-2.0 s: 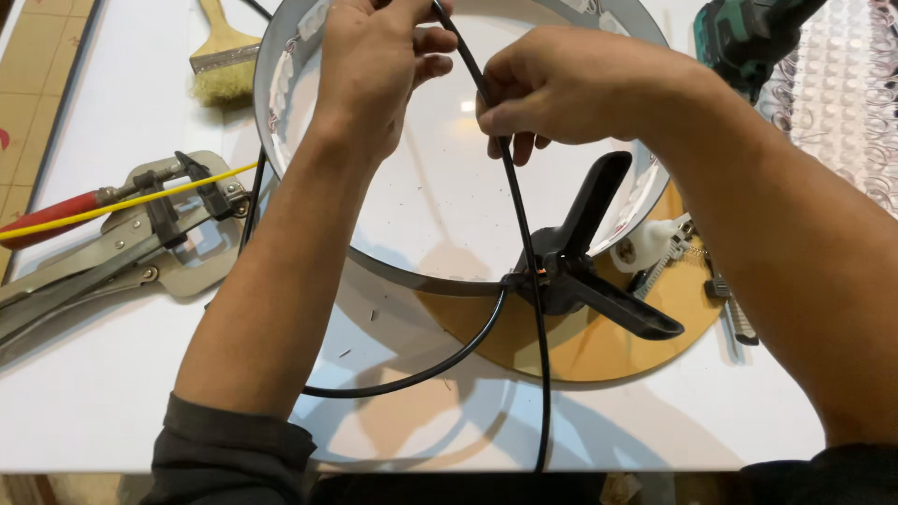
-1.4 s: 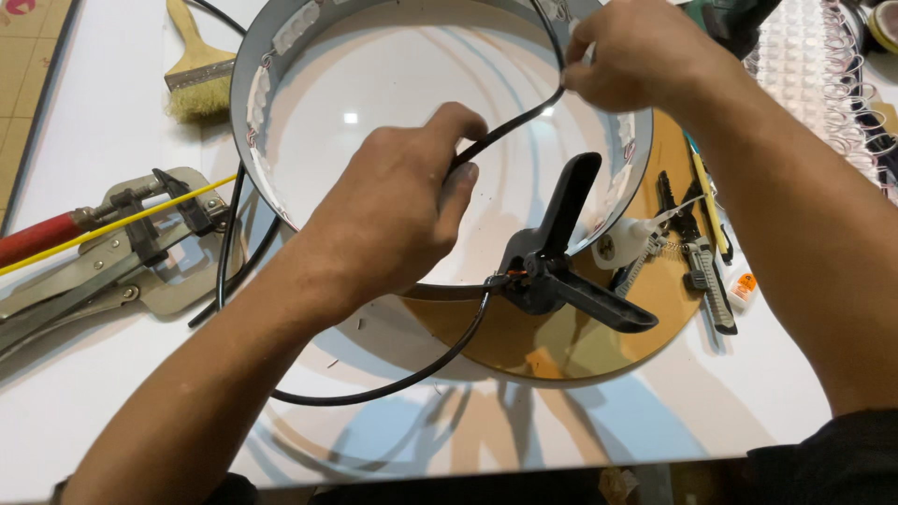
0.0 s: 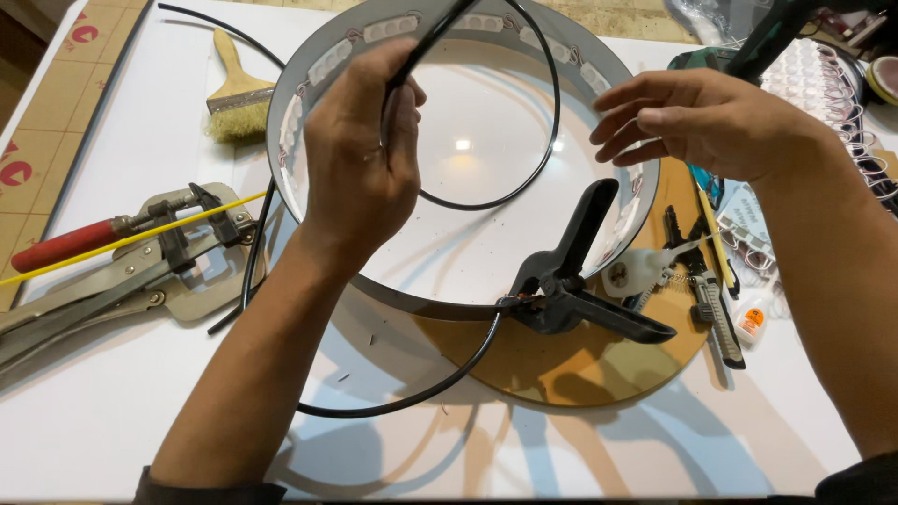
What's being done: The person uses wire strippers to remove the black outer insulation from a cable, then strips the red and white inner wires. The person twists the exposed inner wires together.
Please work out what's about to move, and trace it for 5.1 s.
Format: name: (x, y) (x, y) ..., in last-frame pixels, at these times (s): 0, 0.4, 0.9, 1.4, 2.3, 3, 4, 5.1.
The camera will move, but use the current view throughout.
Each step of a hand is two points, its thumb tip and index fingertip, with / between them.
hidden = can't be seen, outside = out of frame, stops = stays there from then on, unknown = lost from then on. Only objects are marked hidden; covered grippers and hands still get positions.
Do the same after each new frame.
black cable: (533, 175) (532, 172) (536, 165) (542, 175) (544, 200) (521, 218) (537, 206) (538, 208)
wire strippers with black and grey handles: (688, 274) (688, 274) (688, 274) (688, 274) (688, 274) (686, 264) (882, 281) (573, 136)
white glue bottle with long nozzle: (636, 272) (636, 272) (664, 217) (684, 202) stops
left hand: (403, 85)/(415, 54) (405, 121)/(408, 138) (441, 163)/(439, 179) (458, 170)/(476, 153) (481, 186)/(470, 193) (439, 173)/(425, 190) (459, 170)/(443, 191) (438, 118)/(443, 134)
right hand: (644, 126)/(596, 116) (724, 241)/(644, 187) (679, 196)/(682, 188) (741, 130)/(826, 93) (556, 136)/(576, 140) (661, 304)/(721, 287) outside/(809, 265) (580, 139)/(551, 132)

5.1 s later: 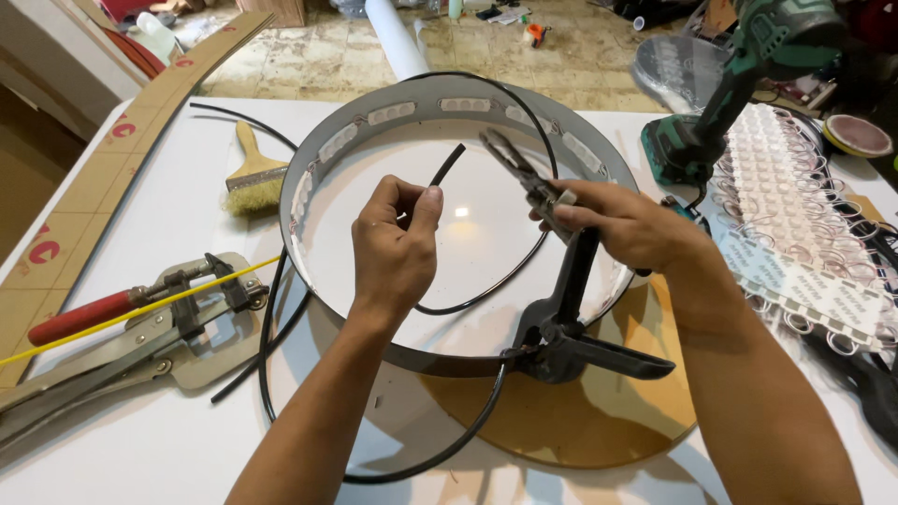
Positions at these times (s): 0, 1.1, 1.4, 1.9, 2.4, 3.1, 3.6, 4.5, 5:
black cable: (522, 265) (500, 296) (500, 301) (494, 301) (496, 299) (493, 309) (488, 303) (501, 300) (458, 284)
wire strippers with black and grey handles: (547, 201) (500, 240) (494, 238) (491, 232) (489, 230) (485, 236) (480, 228) (474, 207) (445, 224)
left hand: (425, 191)/(432, 204) (463, 212)/(468, 216) (454, 212)/(462, 216) (443, 204)/(453, 213) (449, 205)/(456, 218) (451, 214)/(460, 226) (447, 203)/(453, 206) (459, 231)/(464, 238) (405, 189)/(406, 200)
right hand: (555, 203)/(529, 198) (509, 257)/(475, 209) (502, 265)/(469, 209) (493, 264)/(456, 198) (493, 263)/(457, 204) (477, 276)/(445, 207) (472, 265)/(450, 198) (462, 234)/(458, 186) (448, 237)/(420, 209)

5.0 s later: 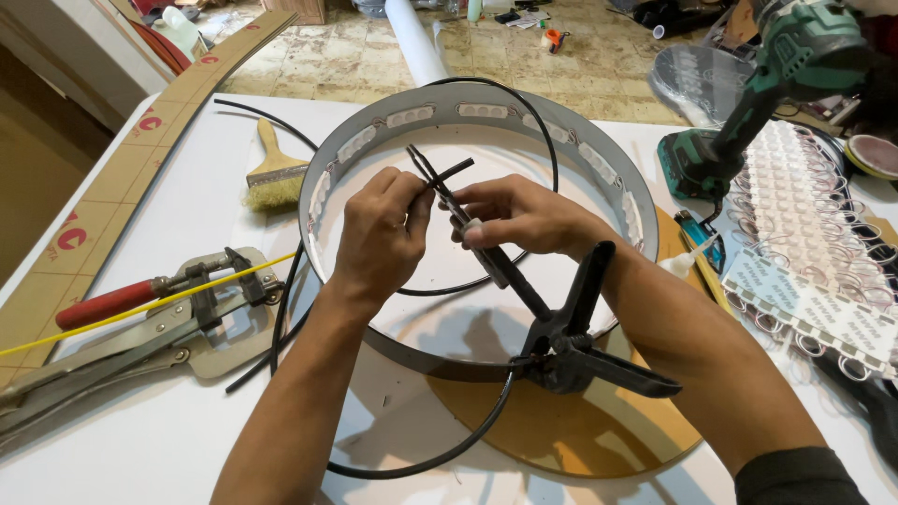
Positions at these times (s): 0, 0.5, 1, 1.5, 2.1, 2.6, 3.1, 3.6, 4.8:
black cable: (474, 283) (453, 279) (457, 276) (456, 263) (482, 267) (449, 250) (446, 251) (464, 277) (450, 272)
wire strippers with black and grey handles: (466, 224) (454, 207) (454, 208) (460, 209) (465, 187) (455, 205) (454, 205) (460, 189) (466, 218)
left hand: (427, 189)/(427, 199) (429, 177)/(428, 189) (426, 182)/(424, 189) (422, 190)/(420, 202) (451, 200)/(456, 211) (426, 185)/(423, 195) (432, 184)/(423, 196) (433, 188)/(436, 196) (448, 203)/(453, 215)
right hand: (467, 237)/(440, 209) (452, 249)/(434, 183) (458, 234)/(430, 202) (467, 230)/(435, 208) (459, 227)/(450, 165) (462, 227)/(430, 191) (462, 241)/(433, 198) (456, 234)/(439, 173) (474, 182)/(473, 203)

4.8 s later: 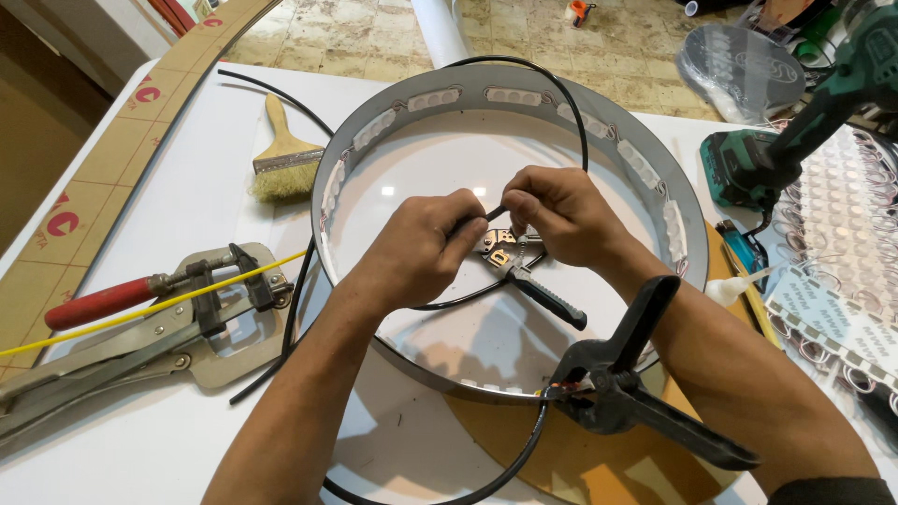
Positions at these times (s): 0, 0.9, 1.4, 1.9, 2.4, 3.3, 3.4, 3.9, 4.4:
black cable: (477, 293) (482, 293) (483, 293) (480, 288) (487, 287) (496, 275) (496, 275) (485, 299) (486, 288)
left hand: (480, 217)/(483, 229) (485, 206)/(499, 205) (478, 204)/(489, 213) (485, 215)/(492, 230) (499, 220)/(500, 227) (517, 228)/(497, 185) (516, 226)/(498, 186) (498, 223)/(493, 217) (484, 230)/(498, 228)
right hand: (508, 192)/(505, 215) (515, 220)/(491, 241) (532, 194)/(513, 187) (519, 233)/(497, 250) (500, 261)/(512, 256) (511, 236)/(514, 247) (501, 233)/(513, 242) (494, 225)/(513, 235) (513, 195)/(517, 240)

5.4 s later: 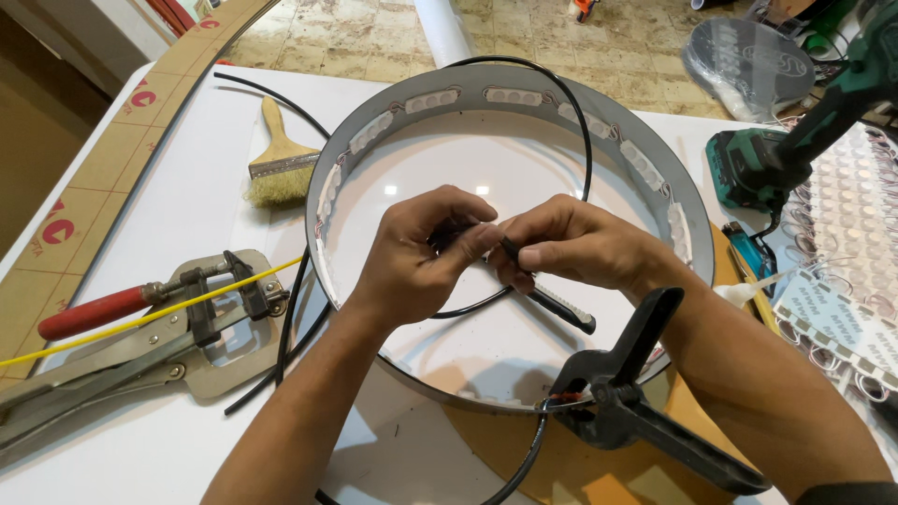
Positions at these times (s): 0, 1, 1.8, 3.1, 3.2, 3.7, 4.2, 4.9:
black cable: (485, 302) (485, 311) (489, 302) (544, 277) (500, 308) (484, 320) (506, 310) (534, 323)
wire strippers with black and grey handles: (530, 283) (530, 283) (530, 283) (530, 283) (530, 283) (517, 265) (543, 221) (547, 234)
short piece of black outer insulation: (511, 250) (505, 232) (507, 246) (487, 361) stops
left hand: (494, 230)/(498, 225) (501, 234)/(491, 235) (496, 253)/(502, 250) (520, 259)/(526, 253) (506, 249)/(518, 237) (426, 225)/(444, 214) (420, 211)/(427, 213) (457, 221)/(450, 241)
right hand: (524, 258)/(496, 271) (492, 239)/(507, 251) (507, 243)/(513, 269) (530, 239)/(523, 242) (524, 245)/(512, 232) (549, 318)/(536, 230) (571, 258)/(556, 193) (557, 271)/(546, 208)

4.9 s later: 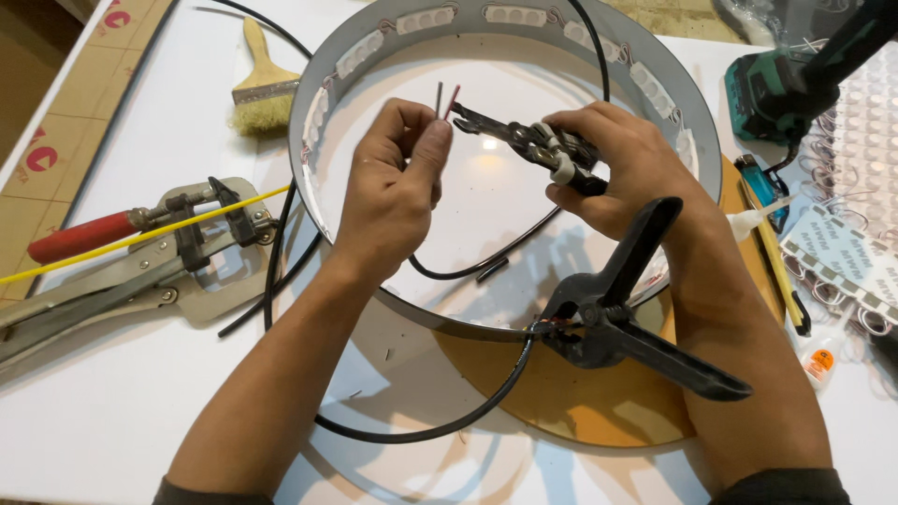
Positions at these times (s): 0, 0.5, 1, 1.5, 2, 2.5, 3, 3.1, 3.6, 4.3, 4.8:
black cable: (526, 236) (517, 240) (532, 250) (534, 246) (532, 249) (532, 253) (530, 256) (529, 255) (529, 257) (536, 255) (539, 257)
wire strippers with black and grey handles: (544, 149) (541, 147) (539, 141) (543, 134) (555, 128) (537, 157) stops
left hand: (446, 125)/(439, 148) (461, 152)/(435, 154) (469, 153)/(475, 149) (446, 133)/(483, 145) (450, 135)/(473, 129) (496, 143)/(510, 150) (489, 147)/(506, 152) (491, 149)/(508, 151) (488, 151)/(506, 153) (486, 143)/(502, 153) (489, 145)/(509, 160)
right hand: (555, 192)/(546, 124) (555, 188)/(551, 114) (559, 177)/(555, 102) (560, 170)/(559, 95) (553, 183)/(550, 108) (542, 208)/(516, 140) (549, 215)/(519, 145) (550, 214)/(517, 143) (548, 214)/(516, 144) (544, 197)/(538, 167) (549, 204)/(542, 179)

